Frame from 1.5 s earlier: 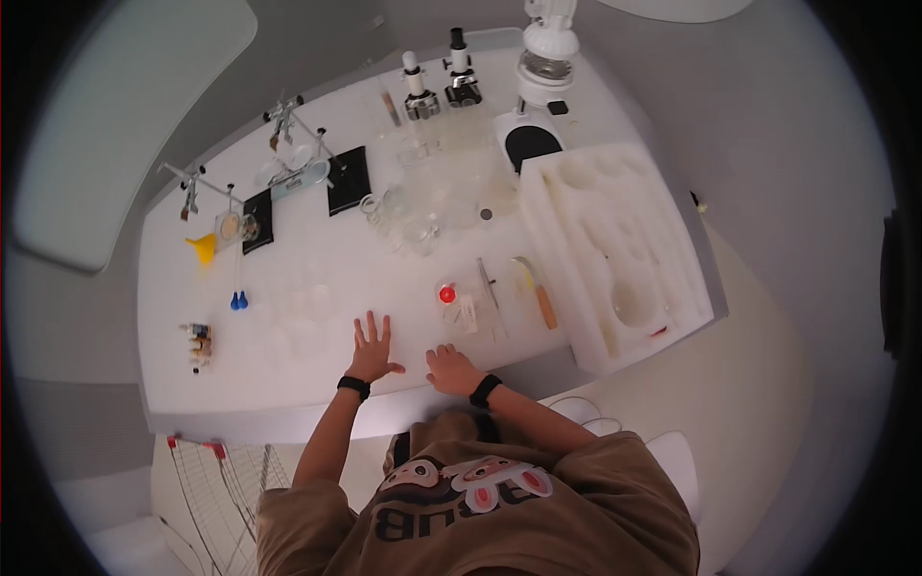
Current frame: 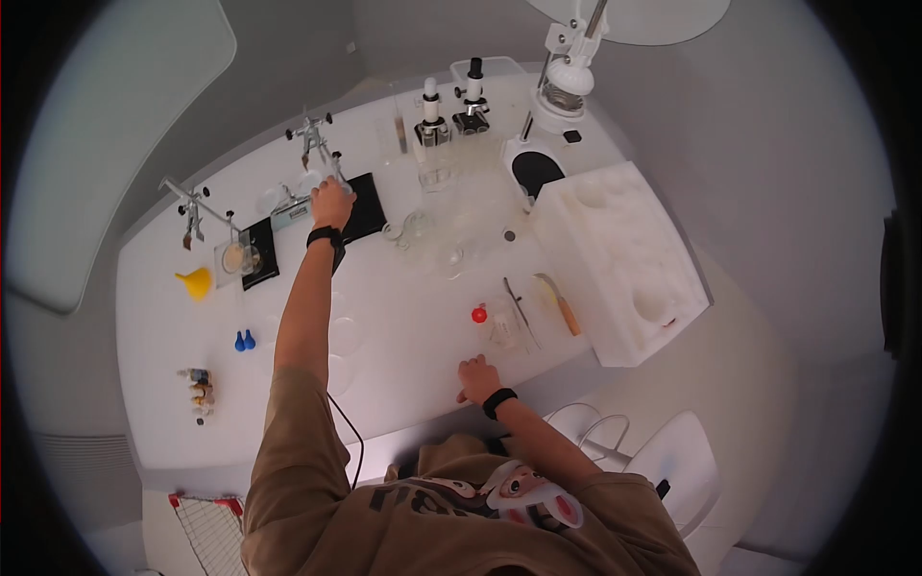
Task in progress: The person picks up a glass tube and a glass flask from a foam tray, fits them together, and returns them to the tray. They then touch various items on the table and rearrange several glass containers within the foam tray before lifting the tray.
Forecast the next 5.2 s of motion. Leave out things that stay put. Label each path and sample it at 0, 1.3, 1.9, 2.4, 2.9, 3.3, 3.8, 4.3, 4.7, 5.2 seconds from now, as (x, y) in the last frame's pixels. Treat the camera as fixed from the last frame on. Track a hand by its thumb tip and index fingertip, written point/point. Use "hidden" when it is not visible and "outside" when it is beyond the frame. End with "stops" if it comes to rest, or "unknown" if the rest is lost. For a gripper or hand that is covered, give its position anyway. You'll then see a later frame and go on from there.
clear glass funnel: (320, 187) (201, 332) (188, 316) (194, 318) hidden hidden hidden hidden hidden hidden
small clear glass jar: (451, 265) (451, 265) (451, 265) (451, 265) (451, 265) (451, 265) (448, 263) (444, 260) (444, 262) (507, 255)
left hand: (354, 197)/(332, 180) (213, 325)/(205, 331) (202, 312)/(189, 319) (208, 316)/(196, 317) (380, 342)/(365, 325) (441, 367)/(398, 320) stops
right hand: (460, 399)/(467, 375) (460, 403)/(470, 374) (461, 404)/(471, 375) (463, 402)/(472, 374) (462, 403)/(468, 377) (466, 392)/(465, 379) (454, 265)/(460, 246) (457, 265)/(455, 250) (462, 270)/(458, 257) (539, 256)/(534, 228)

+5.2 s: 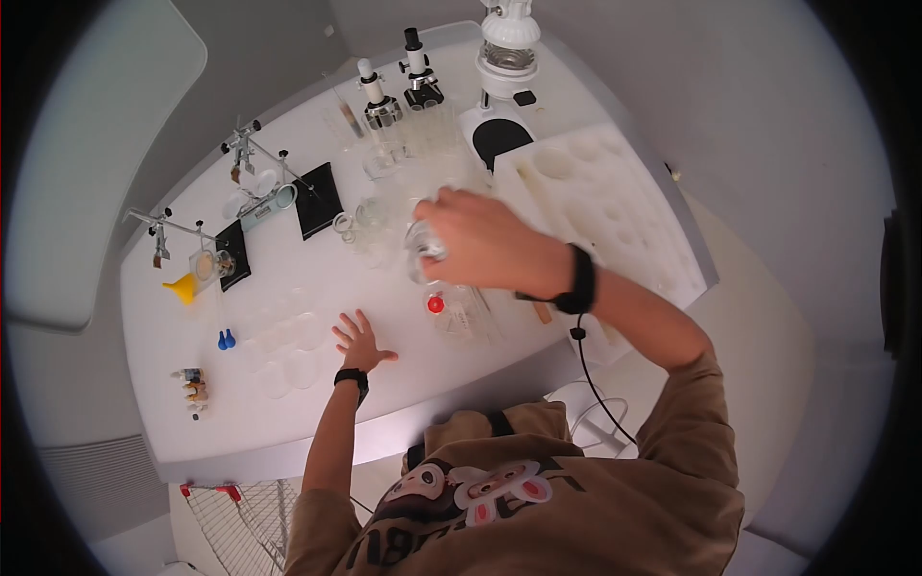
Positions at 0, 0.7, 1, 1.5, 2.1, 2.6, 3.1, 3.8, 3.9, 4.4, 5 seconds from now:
small clear glass jar: (424, 251) (589, 135) (584, 143) (580, 149) stops
right hand: (440, 257)/(436, 222) (611, 132)/(596, 108) (597, 146)/(583, 126) (592, 157)/(583, 139) (586, 148)/(579, 140) (593, 186)/(575, 177) (591, 188)/(572, 176) (526, 215)/(521, 203) (485, 241)/(483, 231) (374, 268)/(370, 251) (375, 279)/(372, 272)

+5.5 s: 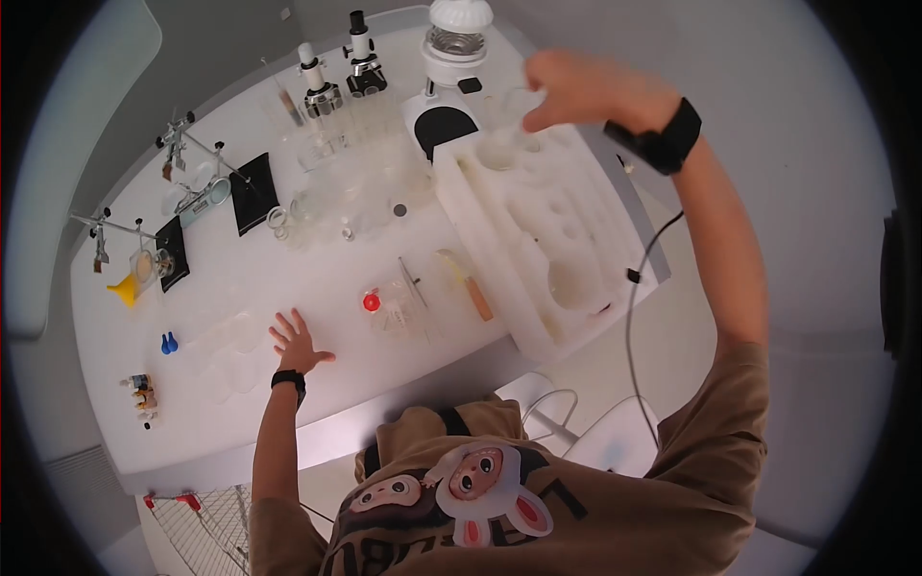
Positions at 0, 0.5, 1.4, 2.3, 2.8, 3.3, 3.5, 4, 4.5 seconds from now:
small clear beaker: (520, 109) (573, 118) (559, 132) stops
right hand: (533, 125)/(541, 91) (586, 126)/(591, 109) (566, 143)/(567, 123) (572, 141)/(562, 124) (559, 155)/(555, 138) (428, 310)/(427, 284) (398, 368)/(404, 351) (371, 407)/(355, 381) (369, 405)/(358, 378)

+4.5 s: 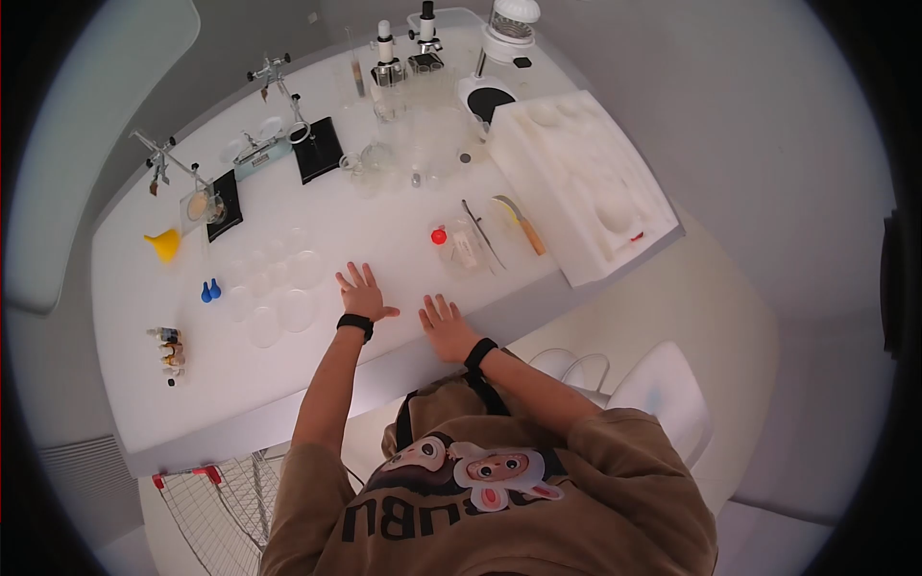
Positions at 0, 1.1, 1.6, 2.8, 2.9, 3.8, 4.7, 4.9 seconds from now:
coiled translucent tubing with yellow band: (523, 83) (523, 83) (523, 83) (523, 83) (523, 83) (523, 83) (526, 72) (537, 50)
right hand: (434, 337)/(424, 310) (431, 335)/(422, 310) (469, 346)/(461, 338) (522, 321)/(515, 319) (552, 275)/(547, 271) (543, 89)/(548, 87) (536, 74)/(536, 75) (552, 53)/(552, 54)

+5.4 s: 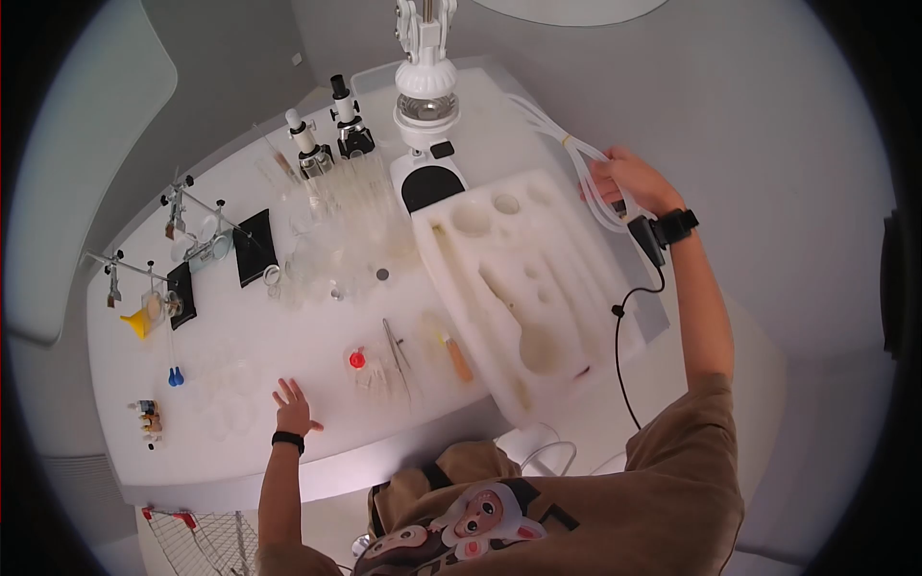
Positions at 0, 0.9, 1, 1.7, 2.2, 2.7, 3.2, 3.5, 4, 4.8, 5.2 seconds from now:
coiled translucent tubing with yellow band: (566, 141) (497, 288) (499, 285) (497, 260) (495, 264) (485, 302) (477, 316) stops
right hand: (596, 163)/(594, 166) (522, 325)/(538, 314) (525, 322)/(542, 309) (534, 294)/(531, 274) (528, 297)/(527, 273) (514, 350)/(510, 321) (495, 355)/(493, 337) (495, 354)/(496, 339) (528, 375)/(522, 367) (518, 383)/(517, 376) (492, 307)/(478, 291)

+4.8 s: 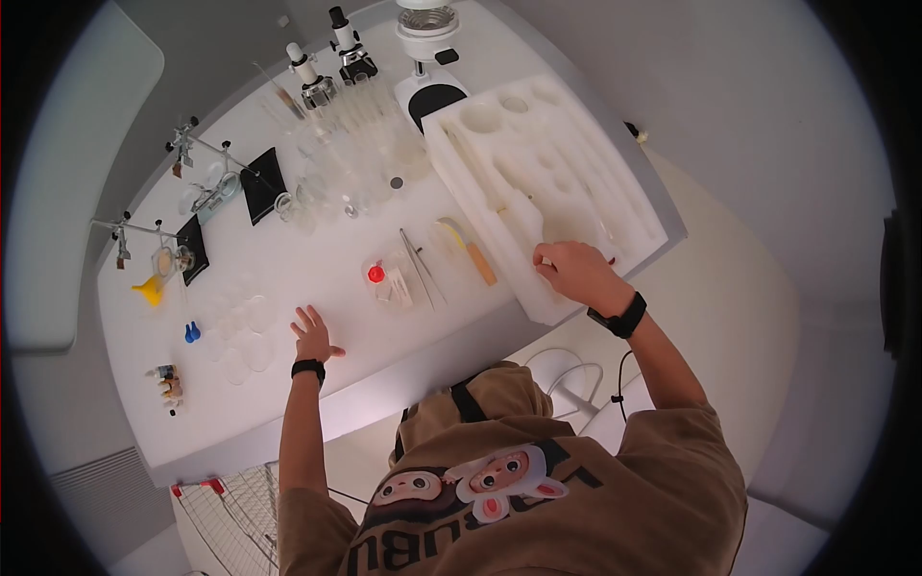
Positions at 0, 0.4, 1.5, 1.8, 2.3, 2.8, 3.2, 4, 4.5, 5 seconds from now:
bent glass tube: (102, 223) (102, 223) (102, 223) (102, 223) (98, 222) (48, 237) (114, 271) (569, 194) (564, 160) (532, 142)
left hand: (344, 356)/(306, 308) (344, 357)/(306, 307) (158, 315)/(167, 315) (93, 253)/(92, 251) (96, 220)/(94, 218) (44, 241)/(45, 232) (89, 292)/(111, 255) (561, 213)/(565, 190) (534, 179)/(519, 146) (446, 218)/(432, 197)
right hand: (545, 268)/(543, 262) (511, 193)/(495, 181) (314, 359)/(311, 334) (319, 362)/(320, 318) unknown

